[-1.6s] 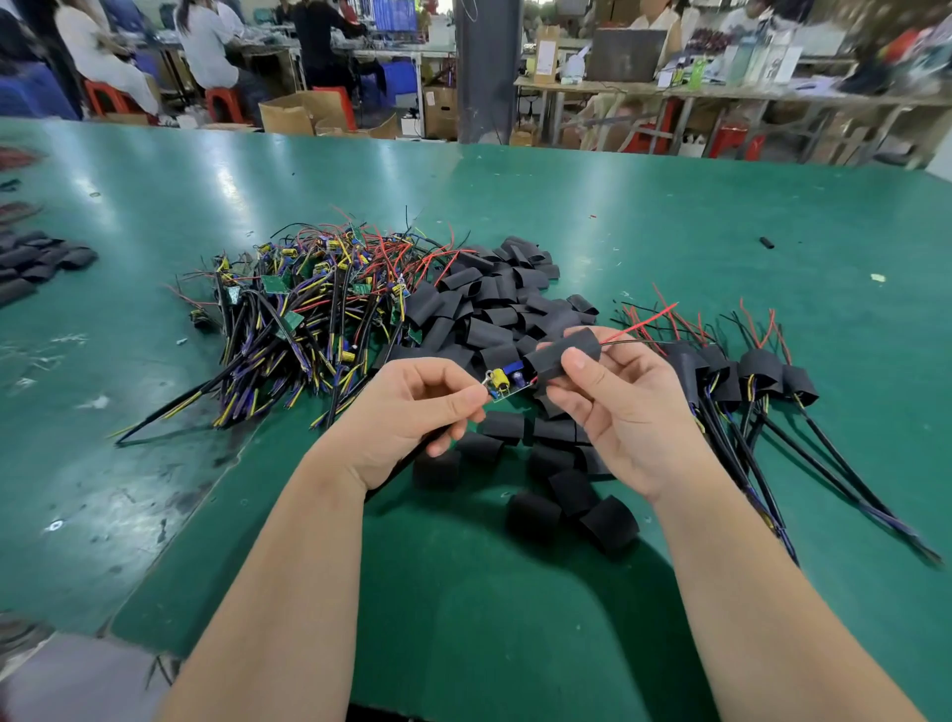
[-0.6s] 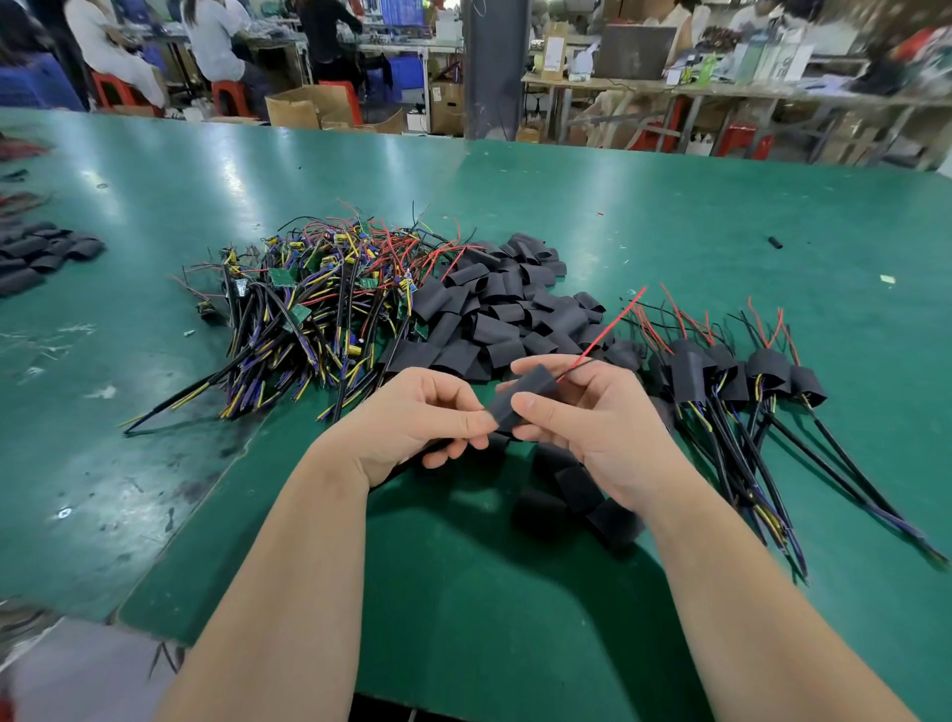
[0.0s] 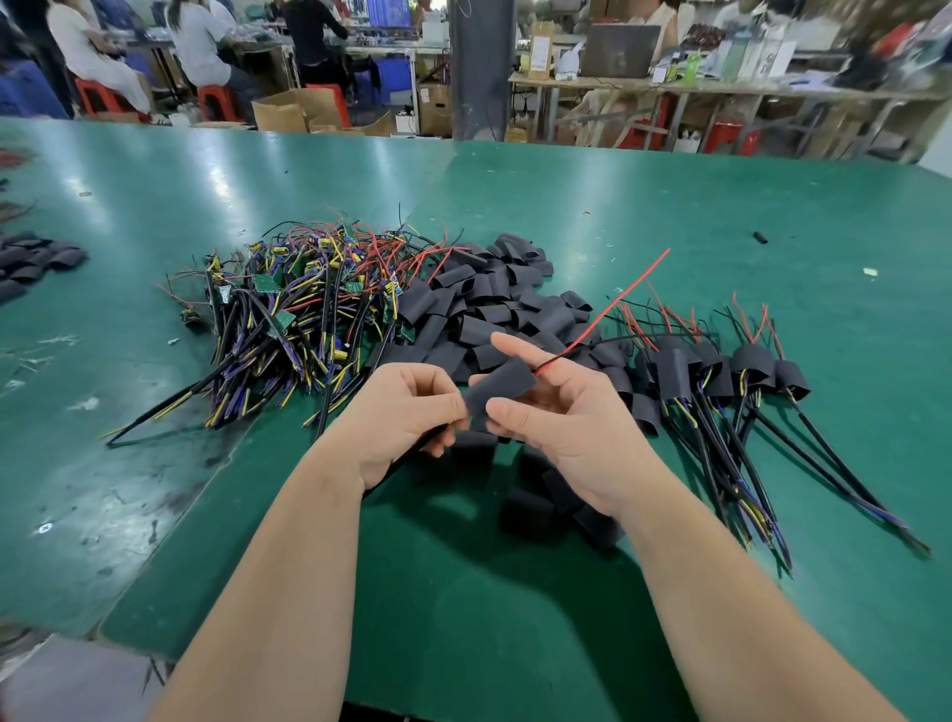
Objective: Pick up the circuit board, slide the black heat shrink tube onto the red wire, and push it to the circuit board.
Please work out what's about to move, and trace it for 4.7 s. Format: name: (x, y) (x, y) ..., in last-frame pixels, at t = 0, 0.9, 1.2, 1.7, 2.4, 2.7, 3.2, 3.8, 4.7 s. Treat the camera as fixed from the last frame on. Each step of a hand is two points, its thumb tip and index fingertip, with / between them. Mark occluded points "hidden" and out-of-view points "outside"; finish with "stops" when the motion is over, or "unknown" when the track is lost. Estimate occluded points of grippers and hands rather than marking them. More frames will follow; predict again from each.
small circuit board with wires: (497, 396) (692, 366) hidden hidden hidden hidden hidden hidden hidden
black heat shrink tube: (498, 393) (693, 363) (706, 375) stops
small circuit board with wires: hidden hidden (484, 274) (541, 362) (501, 349) (486, 340) (479, 334) (487, 340) (521, 366)
black heat shrink tube: hidden hidden hidden hidden hidden hidden hidden (560, 405) (658, 328)
left hand: (469, 403)/(455, 417) (371, 360)/(385, 351) (399, 345)/(412, 307) (488, 380)/(497, 351) (484, 371)/(487, 368) (461, 354)/(467, 349) (453, 351)/(456, 351) (462, 355)/(464, 354) (490, 373)/(494, 372)
right hand: (489, 410)/(491, 338) (690, 357)/(676, 335) (561, 384)/(552, 365) (553, 347)/(547, 338) (537, 370)/(512, 352) (465, 342)/(467, 295) (488, 316)/(480, 294) (514, 432)/(528, 380) (697, 308)/(679, 314)

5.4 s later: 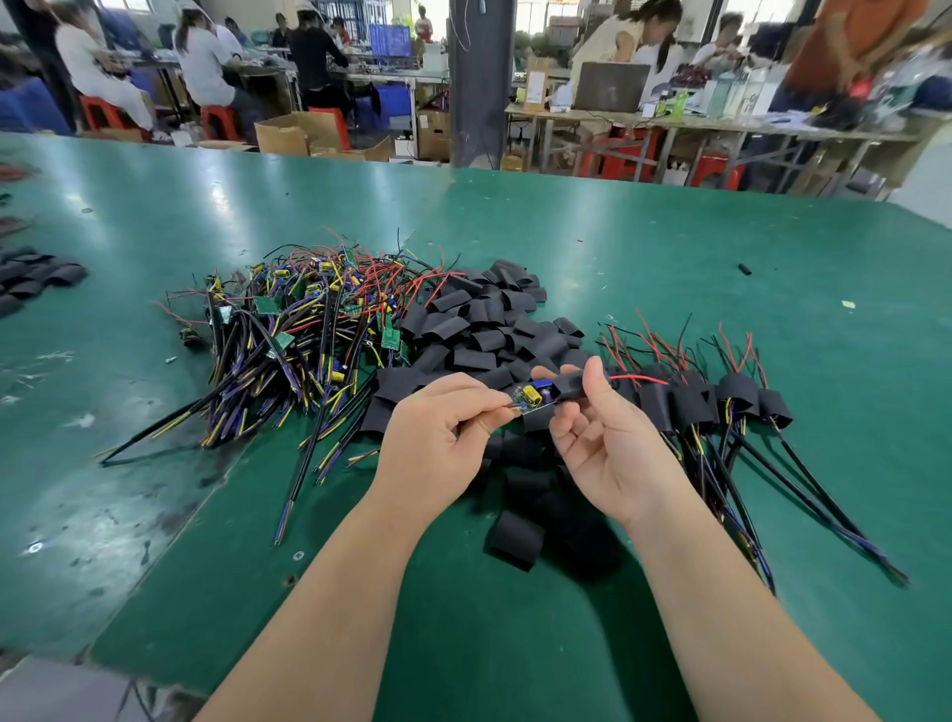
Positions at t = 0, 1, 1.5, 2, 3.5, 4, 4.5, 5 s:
small circuit board with wires: (534, 396) (538, 414) (536, 412) (532, 409) (672, 402) hidden hidden hidden
black heat shrink tube: (573, 386) (560, 399) (543, 403) (538, 403) (667, 392) (703, 388) stops
small circuit board with wires: hidden hidden hidden hidden hidden hidden (291, 222) (559, 381)
left hand: (502, 403)/(506, 399) (519, 423)/(522, 425) (507, 418)/(513, 427) (514, 416)/(519, 431) (365, 384)/(350, 337) (303, 347)/(294, 335) (326, 309)/(310, 257) (420, 462)/(474, 441)
right hand: (586, 362)/(560, 369) (566, 380)/(548, 392) (553, 392)/(536, 380) (554, 384)/(528, 384) (643, 416)/(653, 395) (651, 430)/(636, 422) (647, 404)/(640, 380) (568, 384)/(554, 347)

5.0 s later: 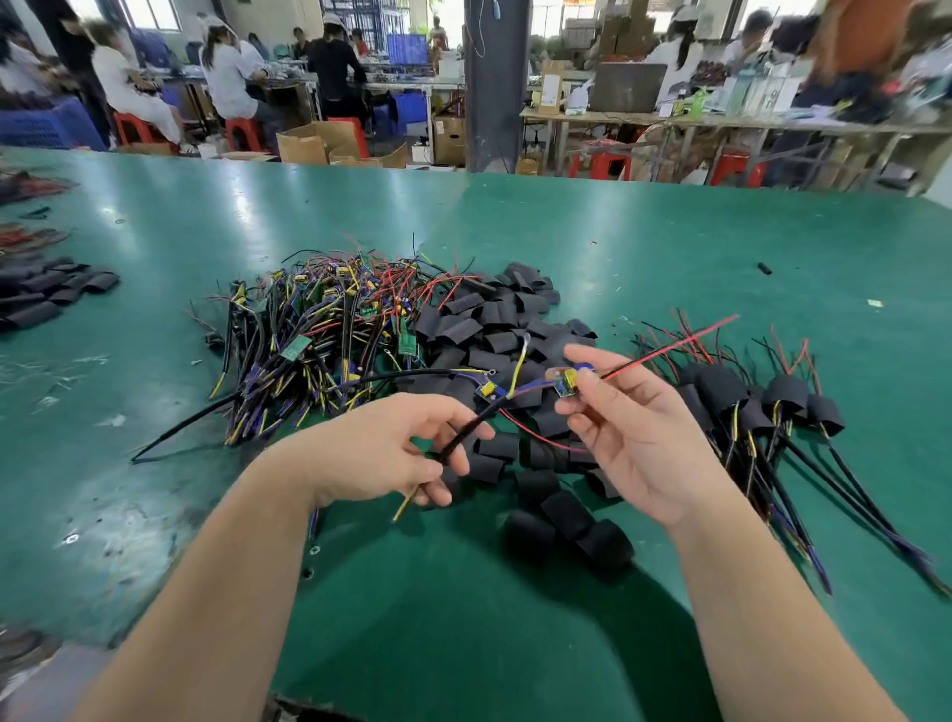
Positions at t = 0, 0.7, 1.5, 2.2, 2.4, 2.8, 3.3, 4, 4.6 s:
small circuit board with wires: (570, 381) (545, 400) (443, 373) (484, 394) (500, 385) (493, 369) (493, 356) (487, 383) (499, 387)
black heat shrink tube: hidden hidden hidden hidden (503, 443) (484, 417) (494, 425) (710, 338) (705, 345)
left hand: (433, 461)/(485, 440) (511, 415)/(521, 428) (404, 383)/(418, 389) (442, 403)/(441, 398) (459, 398)/(462, 391) (456, 401)/(479, 382) (475, 369)/(497, 376) (445, 391)/(466, 408) (455, 395)/(480, 410)
right hand: (578, 384)/(564, 347) (543, 410)/(545, 374) (579, 422)/(577, 424) (471, 452)/(454, 439) (478, 444)/(483, 414) (474, 434)/(489, 387) (486, 425)/(474, 390) (737, 337)/(723, 327) (736, 334)/(700, 329)

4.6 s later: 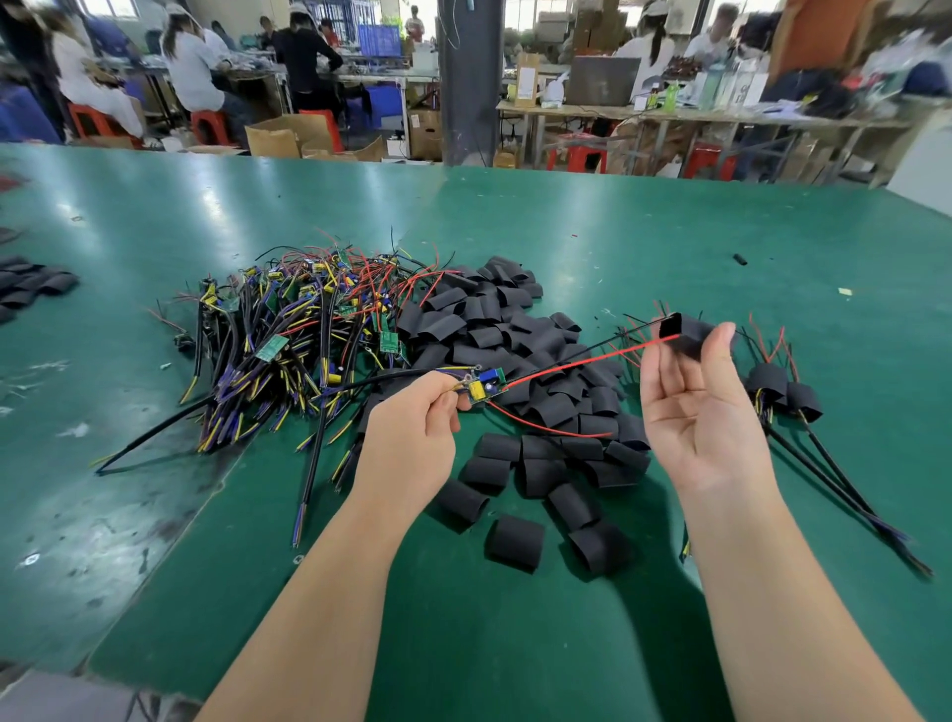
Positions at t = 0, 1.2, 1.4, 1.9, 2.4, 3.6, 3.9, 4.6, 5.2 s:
small circuit board with wires: (485, 384) (507, 391) (502, 394) (516, 400) (526, 403) (524, 405) (525, 398) (693, 377) hidden
black heat shrink tube: (690, 336) (558, 378) (548, 390) (560, 386) (562, 389) (530, 403) (527, 397) (692, 375) (688, 380)
small circuit board with wires: (480, 387) (480, 387) (480, 387) (480, 387) (480, 387) (480, 387) (480, 387) (480, 387) (512, 352)
left hand: (441, 393)/(466, 408) (473, 401)/(494, 414) (465, 399)/(485, 416) (473, 407)/(492, 423) (483, 409)/(505, 401) (496, 404)/(484, 401) (492, 406)/(492, 405) (394, 389)/(405, 358) (409, 366)/(421, 343)
right hand: (720, 325)/(684, 321) (563, 383)/(556, 365) (547, 403)/(551, 367) (560, 394)/(557, 367) (558, 385)/(556, 375) (528, 401)/(519, 390) (525, 399)/(529, 357) (673, 378)/(679, 353) (497, 461)/(494, 397)

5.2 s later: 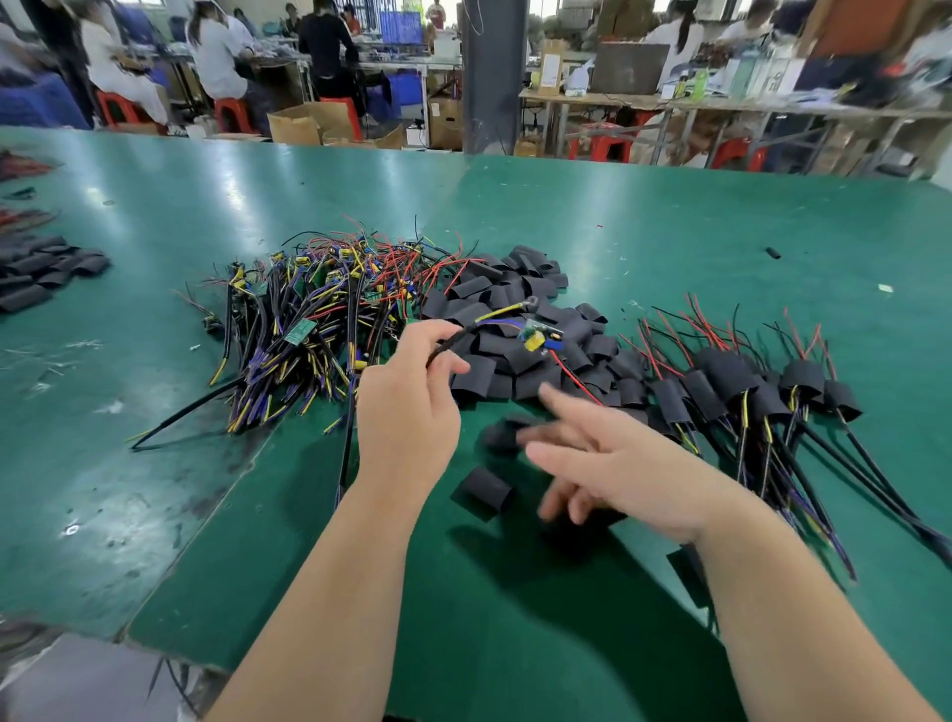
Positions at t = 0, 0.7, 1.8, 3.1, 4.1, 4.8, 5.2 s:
small circuit board with wires: (541, 341) (551, 382) (475, 367) (508, 388) (543, 390) (750, 379) hidden
black heat shrink tube: hidden hidden (581, 347) (615, 349) (551, 385) (749, 376) hidden
left hand: (439, 352)/(451, 329) (524, 395)/(534, 384) (436, 372)/(456, 385) (476, 393)/(490, 416) (501, 407)/(500, 422) (376, 396)/(381, 369) (363, 391)/(355, 368)
right hand: (526, 450)/(522, 386) (544, 390)/(544, 401) (554, 358)/(613, 371) (613, 352)/(626, 322) (528, 383)/(541, 352) (724, 382)/(735, 360) (660, 400)/(662, 409)

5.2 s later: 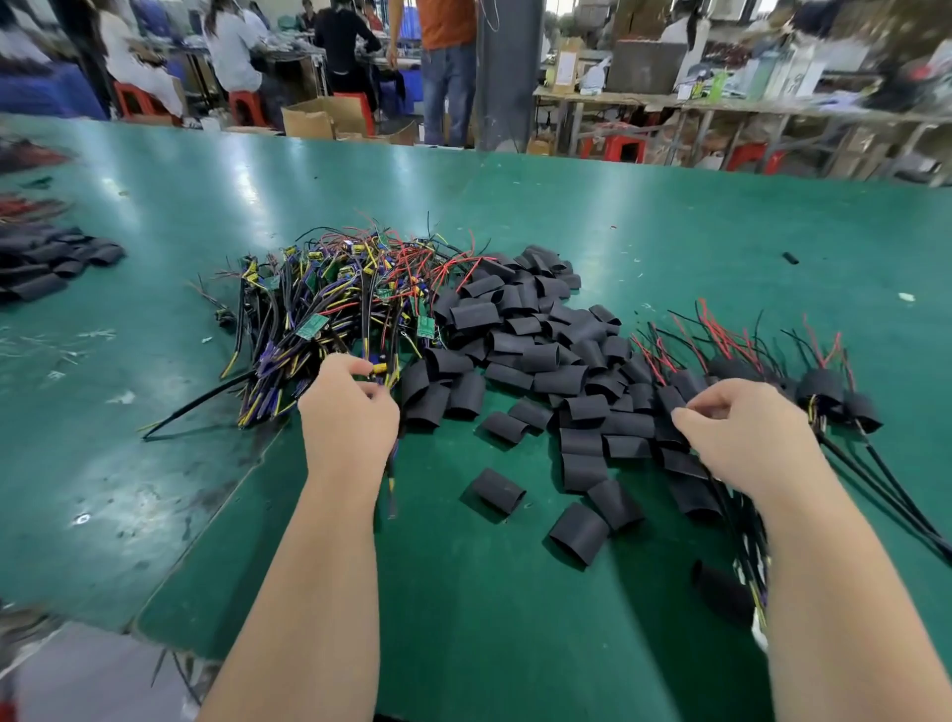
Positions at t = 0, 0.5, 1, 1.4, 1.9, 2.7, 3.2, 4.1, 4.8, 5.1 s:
small circuit board with wires: (375, 371) (384, 377) (569, 366) (569, 394) (545, 392) (517, 368) (532, 383) (546, 386) stops
black heat shrink tube: hidden hidden hidden hidden hidden (562, 363) (737, 334) (599, 367) (561, 391) (554, 388)
left hand: (374, 390)/(366, 366) (397, 392)/(375, 375) (500, 387)/(539, 377) (537, 383)/(552, 394) (511, 394)/(522, 408) (486, 374)/(495, 391) (492, 387)/(507, 393) (514, 389)/(533, 397) (521, 405)/(533, 402) (519, 408)/(523, 408)
right hand: (676, 408)/(678, 417) (667, 412)/(669, 414) (560, 396)/(551, 394) (576, 379)/(588, 384) (591, 416)/(601, 349) (547, 382)/(567, 366) (757, 332)/(746, 335) (601, 375)/(593, 351) (550, 393)/(556, 379) (535, 404)/(554, 346)

